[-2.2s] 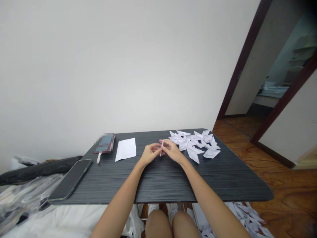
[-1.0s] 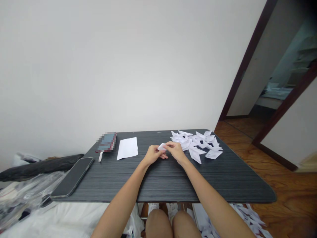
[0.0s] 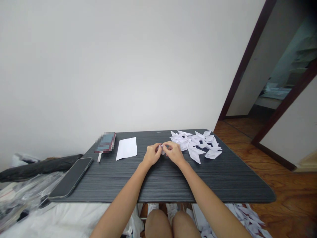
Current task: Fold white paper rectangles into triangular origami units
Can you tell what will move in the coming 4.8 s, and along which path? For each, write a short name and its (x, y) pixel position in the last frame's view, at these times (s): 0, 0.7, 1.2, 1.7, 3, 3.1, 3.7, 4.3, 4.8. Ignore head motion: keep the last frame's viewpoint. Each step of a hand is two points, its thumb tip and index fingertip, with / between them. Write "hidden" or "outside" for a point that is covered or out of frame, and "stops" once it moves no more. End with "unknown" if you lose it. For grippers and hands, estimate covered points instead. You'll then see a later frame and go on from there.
small folded white paper boat: (162, 149) (161, 147) (163, 146) (163, 145) (162, 147) (162, 146) (159, 147) (161, 145) (168, 142)
left hand: (162, 147)/(164, 147) (162, 152)/(164, 146) (161, 150)/(164, 147) (161, 148)/(162, 146) (159, 142)/(161, 147) (163, 149)/(162, 149) (153, 139)/(157, 150) (154, 140)/(157, 145) (141, 146)/(133, 140)
right hand: (164, 146)/(162, 147) (166, 151)/(164, 148) (166, 150)/(164, 149) (166, 148)/(166, 148) (164, 145)/(164, 146) (163, 149)/(163, 147) (165, 145)/(163, 151) (165, 147)/(161, 143) (176, 143)/(173, 137)

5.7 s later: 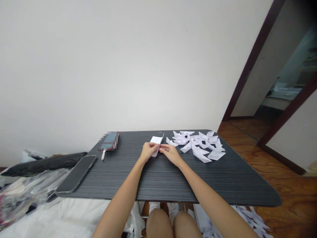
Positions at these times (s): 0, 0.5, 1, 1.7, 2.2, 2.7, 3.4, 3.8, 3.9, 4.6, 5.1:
stack of white paper sheets: (156, 144) (160, 141) (158, 139) (158, 140) (158, 141) (157, 141) (149, 150) (128, 149) (131, 147) stops
white paper rectangle: (157, 142) (160, 139) (158, 137) (158, 138) (158, 139) (157, 139) (149, 133) (148, 131) (146, 131) (164, 138) (164, 136)
left hand: (159, 145)/(160, 146) (163, 153)/(164, 146) (162, 150)/(162, 143) (161, 149)/(161, 142) (162, 151)/(162, 145) (160, 147)/(162, 145) (141, 135)/(141, 137) (138, 135)/(138, 138) (136, 135)/(136, 138) (151, 139)/(151, 141) (151, 138)/(150, 141)
right hand: (159, 149)/(158, 145) (164, 145)/(162, 142) (163, 149)/(160, 140) (163, 150)/(160, 140) (162, 151)/(160, 139) (162, 150)/(160, 140) (153, 154)/(149, 148) (141, 154)/(137, 156) (143, 149)/(141, 151) (173, 136)/(180, 128) (171, 138)/(181, 129)

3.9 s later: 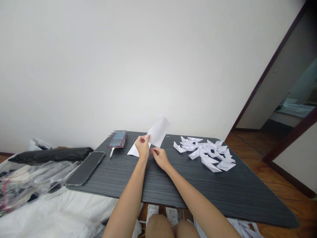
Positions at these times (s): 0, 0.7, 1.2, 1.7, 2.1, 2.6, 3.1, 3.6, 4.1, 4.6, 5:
white paper rectangle: (158, 132) (176, 142) (175, 139) (173, 147) (172, 148) (171, 143) (174, 145) (172, 152) (171, 154) stops
left hand: (148, 136)/(147, 138) (164, 141)/(163, 143) (163, 140)/(161, 143) (167, 146)/(168, 140) (169, 152)/(168, 142) (169, 146)/(168, 146) (174, 149)/(174, 146) (171, 145)/(170, 141) (169, 143)/(168, 144) stops
right hand: (153, 151)/(150, 152) (185, 140)/(192, 134) (183, 142)/(192, 135) (178, 148)/(175, 140) (176, 151)/(174, 141) (181, 143)/(181, 135) (181, 142)/(182, 142) (177, 147)/(179, 140) (177, 146)/(177, 144) stops

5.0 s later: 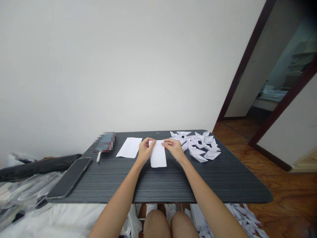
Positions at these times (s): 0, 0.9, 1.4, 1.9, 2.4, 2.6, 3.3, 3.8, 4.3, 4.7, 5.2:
white paper rectangle: (158, 153) (158, 154) (159, 154) (161, 152) (162, 150) (165, 148) (159, 149) (156, 153) (156, 153) (161, 149) (169, 148)
left hand: (155, 141)/(155, 142) (156, 142)/(155, 143) (156, 141)/(155, 139) (155, 141)/(157, 144) (158, 143)/(158, 149) (161, 147)/(161, 151) (156, 139)/(158, 143) (158, 140)/(158, 146) (160, 140)/(159, 147) (158, 142)/(158, 148) (153, 138)/(156, 141)
right hand: (162, 144)/(162, 142) (162, 144)/(161, 142) (163, 144)/(162, 142) (165, 141)/(164, 142) (168, 139)/(167, 140) (170, 138)/(169, 139) (167, 140)/(167, 140) (161, 141)/(162, 139) (157, 137)/(158, 141) (162, 136)/(164, 140) (170, 134)/(171, 138)

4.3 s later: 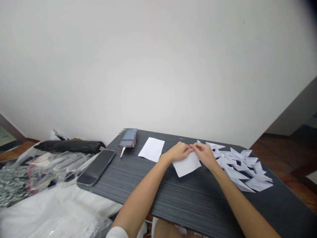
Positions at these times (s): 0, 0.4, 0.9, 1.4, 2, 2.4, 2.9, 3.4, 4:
white paper rectangle: (187, 163) (192, 160) (201, 161) (193, 147) (195, 152) (197, 152) (197, 151) (197, 151) (200, 160)
left hand: (193, 151)/(190, 157) (191, 151)/(188, 158) (186, 146)/(187, 150) (187, 144)/(187, 144) (187, 145)/(189, 144) (189, 144)/(191, 149) (193, 147)/(191, 151) (193, 149)/(193, 150) (196, 156)/(194, 161)
right hand: (191, 146)/(190, 150) (195, 145)/(195, 150) (206, 145)/(205, 149) (200, 147)/(195, 147) (201, 150)/(196, 147) (203, 150)/(199, 149) (203, 150)/(199, 150) (203, 151)/(200, 151) (200, 153)/(195, 150)

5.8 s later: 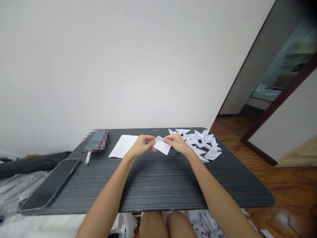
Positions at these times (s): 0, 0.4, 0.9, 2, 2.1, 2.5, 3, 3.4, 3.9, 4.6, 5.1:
white paper rectangle: (162, 145) (158, 145) (165, 138) (165, 138) (165, 138) (165, 140) (165, 141) (163, 143) (165, 142) (164, 145) (167, 145)
left hand: (158, 143)/(161, 143) (154, 136)/(152, 145) (158, 140)/(161, 135) (159, 139)/(159, 135) (159, 139)/(160, 136) (160, 140)/(160, 140) (161, 140)/(160, 138) (159, 140)/(162, 137) (158, 143)/(158, 148) (158, 137)/(159, 148) (159, 142)/(159, 147)
right hand: (163, 141)/(161, 144) (163, 140)/(163, 144) (166, 134)/(166, 137) (166, 135)/(168, 137) (166, 135)/(168, 137) (165, 136)/(169, 138) (164, 140)/(166, 126) (165, 142)/(162, 135) (166, 138)/(166, 143) (165, 143)/(159, 141) (167, 142)/(162, 144)

